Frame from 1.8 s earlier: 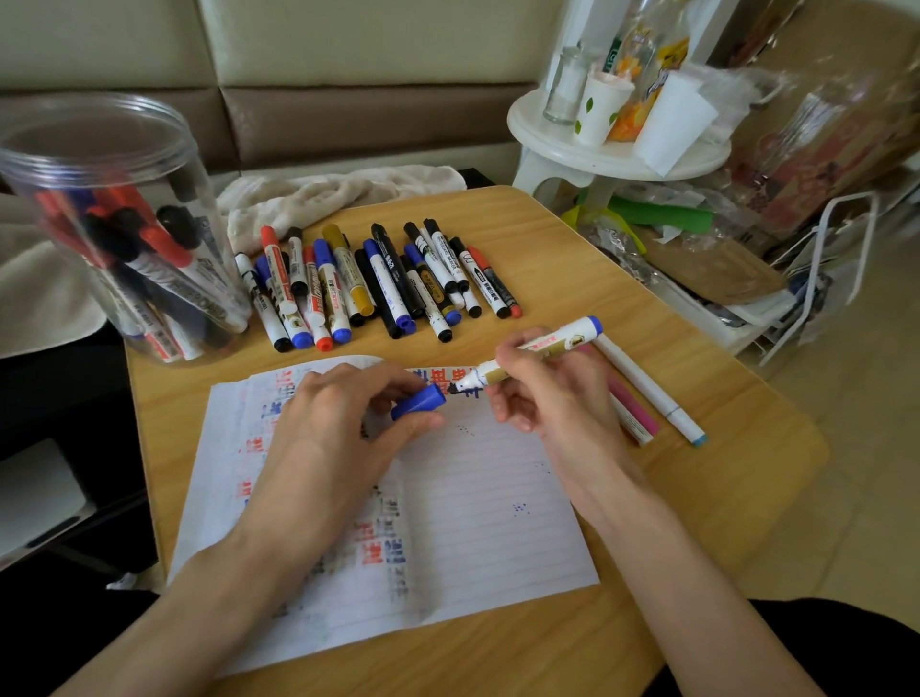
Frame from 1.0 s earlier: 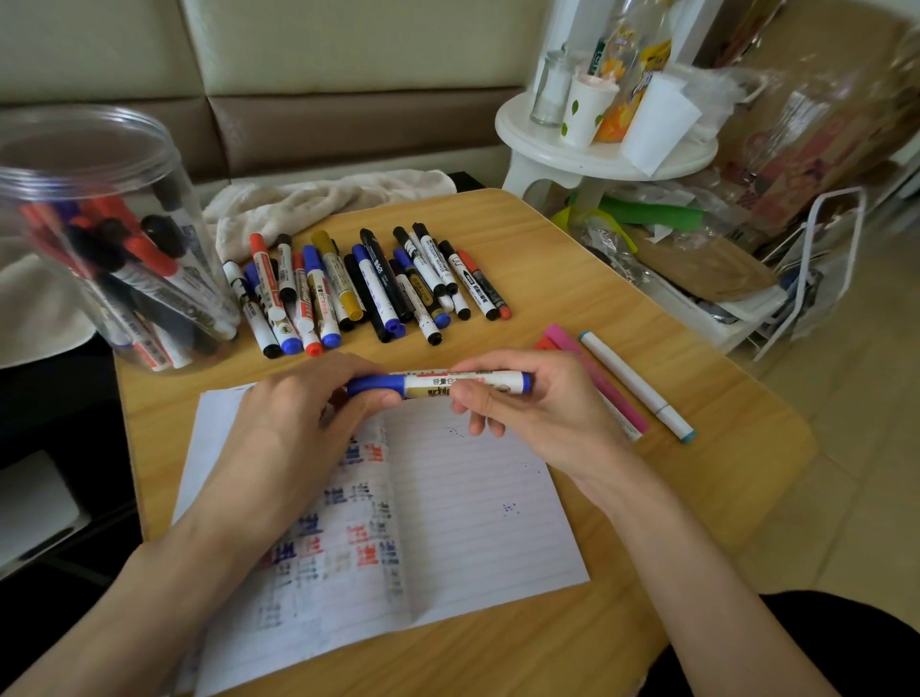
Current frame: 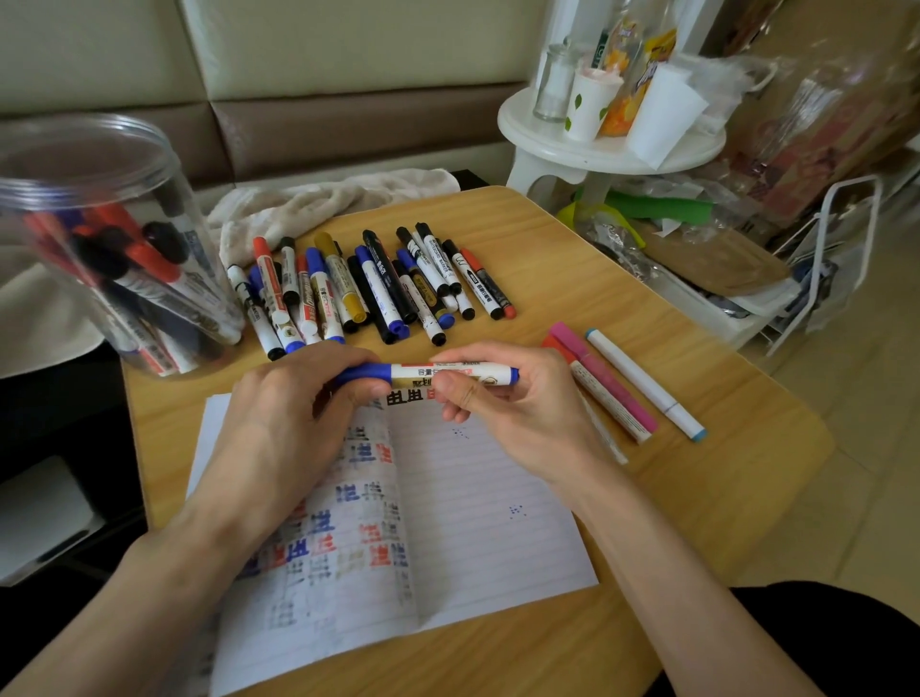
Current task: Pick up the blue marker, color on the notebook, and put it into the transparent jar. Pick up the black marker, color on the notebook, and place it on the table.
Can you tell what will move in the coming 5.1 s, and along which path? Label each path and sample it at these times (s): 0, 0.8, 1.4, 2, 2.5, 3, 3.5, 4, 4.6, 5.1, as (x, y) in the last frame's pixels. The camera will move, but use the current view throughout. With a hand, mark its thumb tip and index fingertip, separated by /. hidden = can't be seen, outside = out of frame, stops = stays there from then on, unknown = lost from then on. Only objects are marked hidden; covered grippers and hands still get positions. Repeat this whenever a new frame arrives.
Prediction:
white marker with blue ends: (428, 375) (240, 118) (114, 160) (172, 237) (180, 255) stops
black marker with red cap: (490, 285) (490, 285) (490, 285) (490, 285) (490, 285) (490, 285) (490, 285) (490, 285) (525, 276) (515, 348)
left hand: (383, 382)/(390, 361) (178, 44)/outside (59, 98)/outside (94, 125)/(108, 111) (163, 204)/(97, 127) (222, 246)/(200, 182) (414, 359)/(432, 309) (403, 326)/(421, 288) (408, 340)/(422, 294) (464, 375)/(470, 363)
right hand: (440, 380)/(433, 361) (351, 426)/(353, 385) (341, 419)/(343, 390) (342, 414)/(343, 386) (343, 412)/(342, 388) (342, 407)/(346, 385) (444, 370)/(443, 339) (511, 311)/(526, 291) (550, 265)/(557, 261) (533, 325)/(526, 331)

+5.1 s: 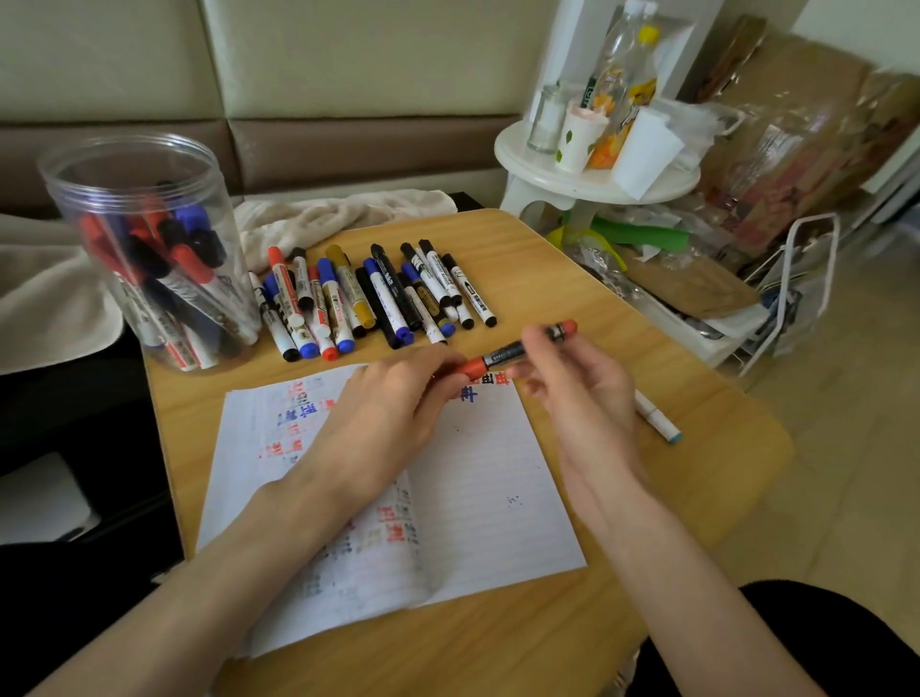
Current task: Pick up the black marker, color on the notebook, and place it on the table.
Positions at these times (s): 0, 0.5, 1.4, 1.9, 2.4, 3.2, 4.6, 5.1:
black marker with red cap: (515, 351) (556, 350) (538, 359) stops
left hand: (468, 375)/(473, 365) (452, 408)/(459, 396) (443, 421)/(447, 405) stops
right hand: (531, 332)/(524, 337) (548, 337)/(537, 353) (512, 358)/(512, 366) stops

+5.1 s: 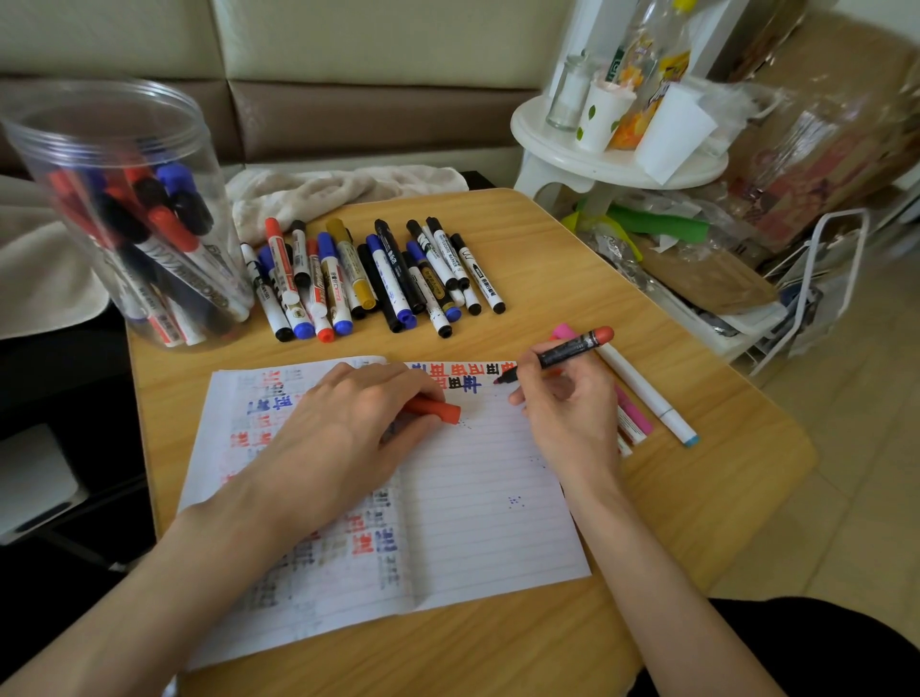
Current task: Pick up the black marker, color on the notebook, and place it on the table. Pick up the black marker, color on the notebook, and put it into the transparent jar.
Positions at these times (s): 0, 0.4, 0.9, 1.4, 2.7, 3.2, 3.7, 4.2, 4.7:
black marker with red cap: (556, 354) (556, 356) (528, 362) (494, 375) (631, 377) (625, 378) (620, 368) (626, 378) (633, 388)
left hand: (443, 416)/(449, 398) (442, 411)/(449, 389) (445, 404)/(454, 382) (443, 396)/(448, 373) (464, 384)/(474, 338) (464, 379)/(475, 337) (456, 376)/(466, 337) (428, 360)/(439, 322) (386, 351)/(388, 303)
right hand: (524, 355)/(525, 357) (523, 359)/(524, 356) (504, 359)/(501, 360) (485, 384)/(482, 373) (620, 368)/(628, 361) (594, 360)/(613, 354) (564, 378)/(610, 343) (528, 341)/(564, 309) (486, 300)/(502, 295)

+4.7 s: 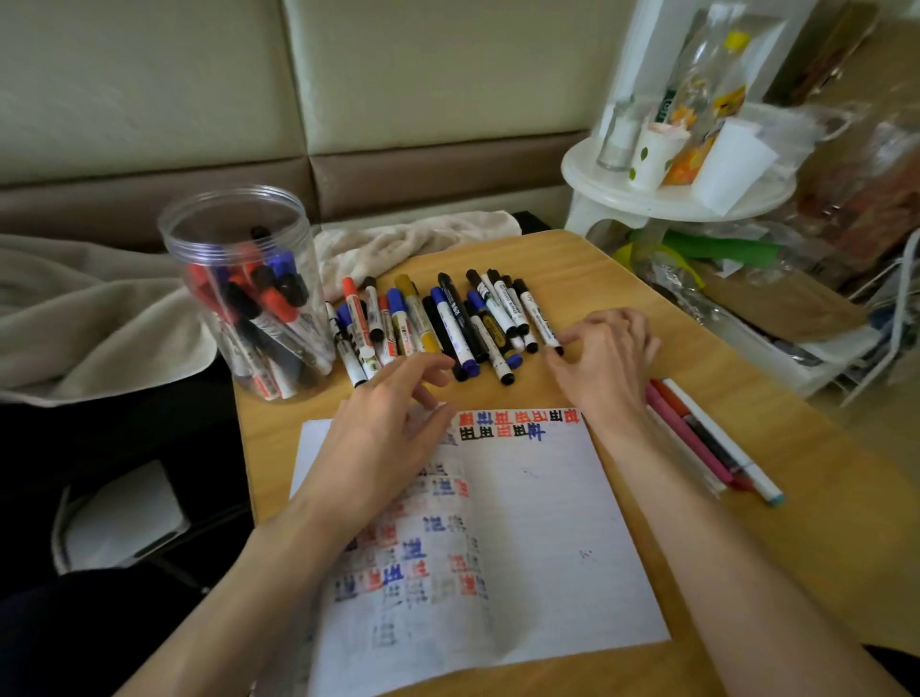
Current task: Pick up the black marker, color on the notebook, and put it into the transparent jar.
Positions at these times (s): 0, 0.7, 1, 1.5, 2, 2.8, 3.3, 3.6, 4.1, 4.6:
white marker with black cap: (539, 318) (601, 364) (553, 404) (593, 418) (701, 378) (629, 394) stops
left hand: (456, 405)/(457, 360) (483, 424)/(487, 378) (518, 445)/(515, 398) (524, 439)/(526, 445) (481, 427)/(491, 449) (509, 485)/(515, 466) stops
right hand: (546, 346)/(561, 340) (655, 326)/(658, 328) (633, 363)/(622, 363) (550, 422)/(540, 431) (656, 378)/(642, 374) (582, 401)/(584, 396) stops

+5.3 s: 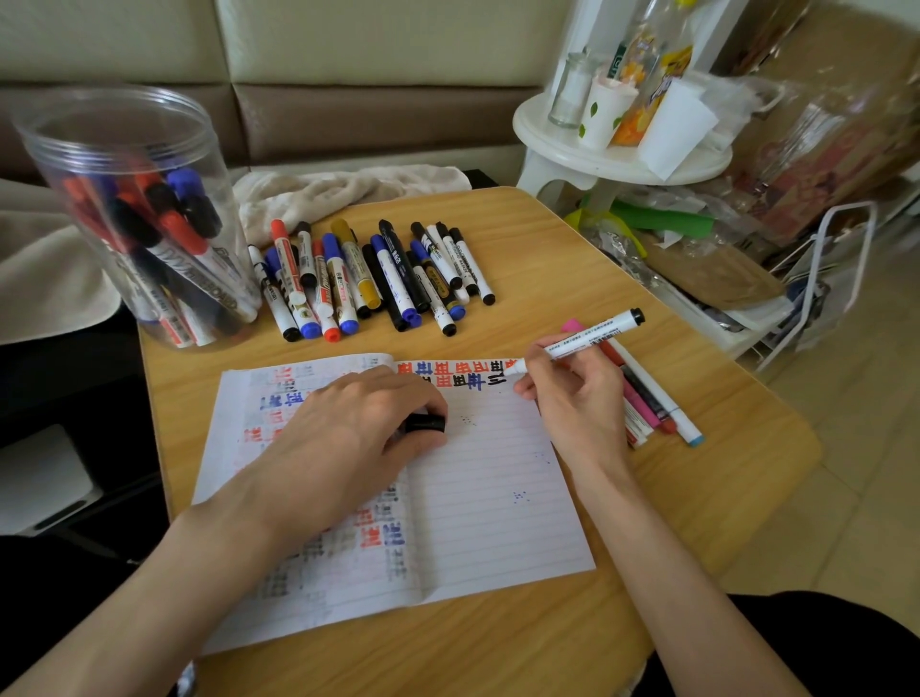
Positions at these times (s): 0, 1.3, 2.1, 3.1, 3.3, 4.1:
white marker with black cap: (574, 342) (569, 346) (574, 345) (511, 359) (506, 363) (488, 381)
left hand: (445, 433)/(451, 411) (445, 433)/(451, 410) (447, 432)/(453, 411) (454, 401)/(442, 375) (448, 399)/(440, 368) (433, 390)/(439, 367)
right hand: (531, 352)/(532, 348) (522, 357)/(521, 352) (525, 358)/(526, 351) (474, 373)/(478, 360) (480, 362)/(472, 365) (492, 391)/(481, 369)

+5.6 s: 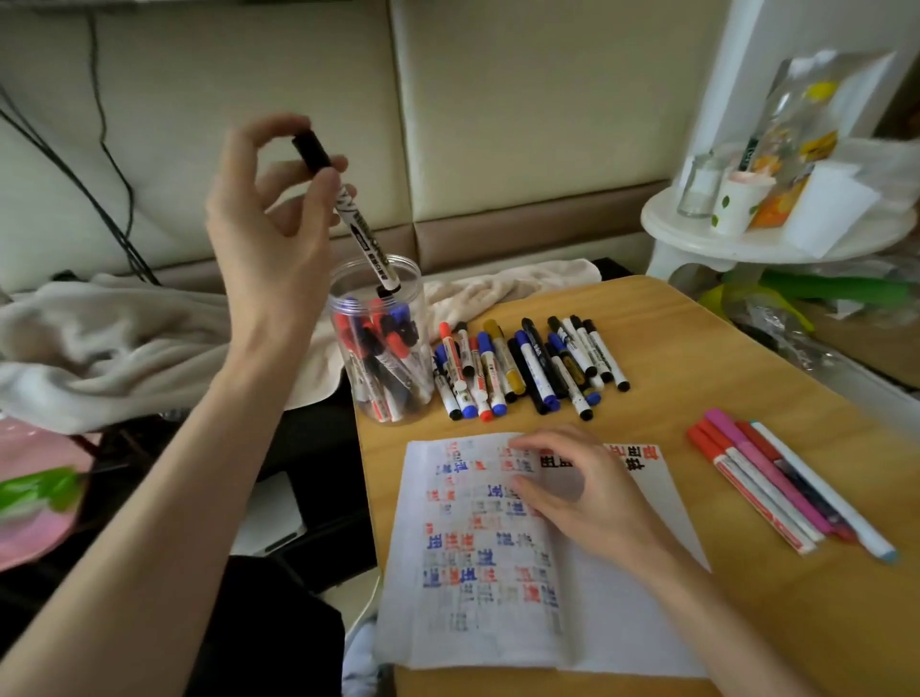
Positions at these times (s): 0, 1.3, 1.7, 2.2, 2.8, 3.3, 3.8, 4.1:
white marker with black cap: (349, 214) (418, 338) stops
white WHITEBOARD marker with black cap: (607, 356) (607, 356) (607, 356) (607, 356) (605, 356) (683, 365) (654, 430) (666, 442)
left hand: (328, 178)/(302, 134) (432, 313)/(407, 290) (441, 329)/(403, 296) (556, 415)/(559, 392) (546, 391)/(560, 371) (571, 410)/(588, 386) (623, 454)/(618, 433) (626, 463)/(617, 467)
right hand: (510, 483)/(510, 447) (508, 480)/(506, 449) (508, 480)/(507, 449) (553, 440)/(553, 413) (620, 382)/(633, 363) (723, 360)/(727, 359) (719, 416)/(710, 421) (644, 431)/(634, 455)

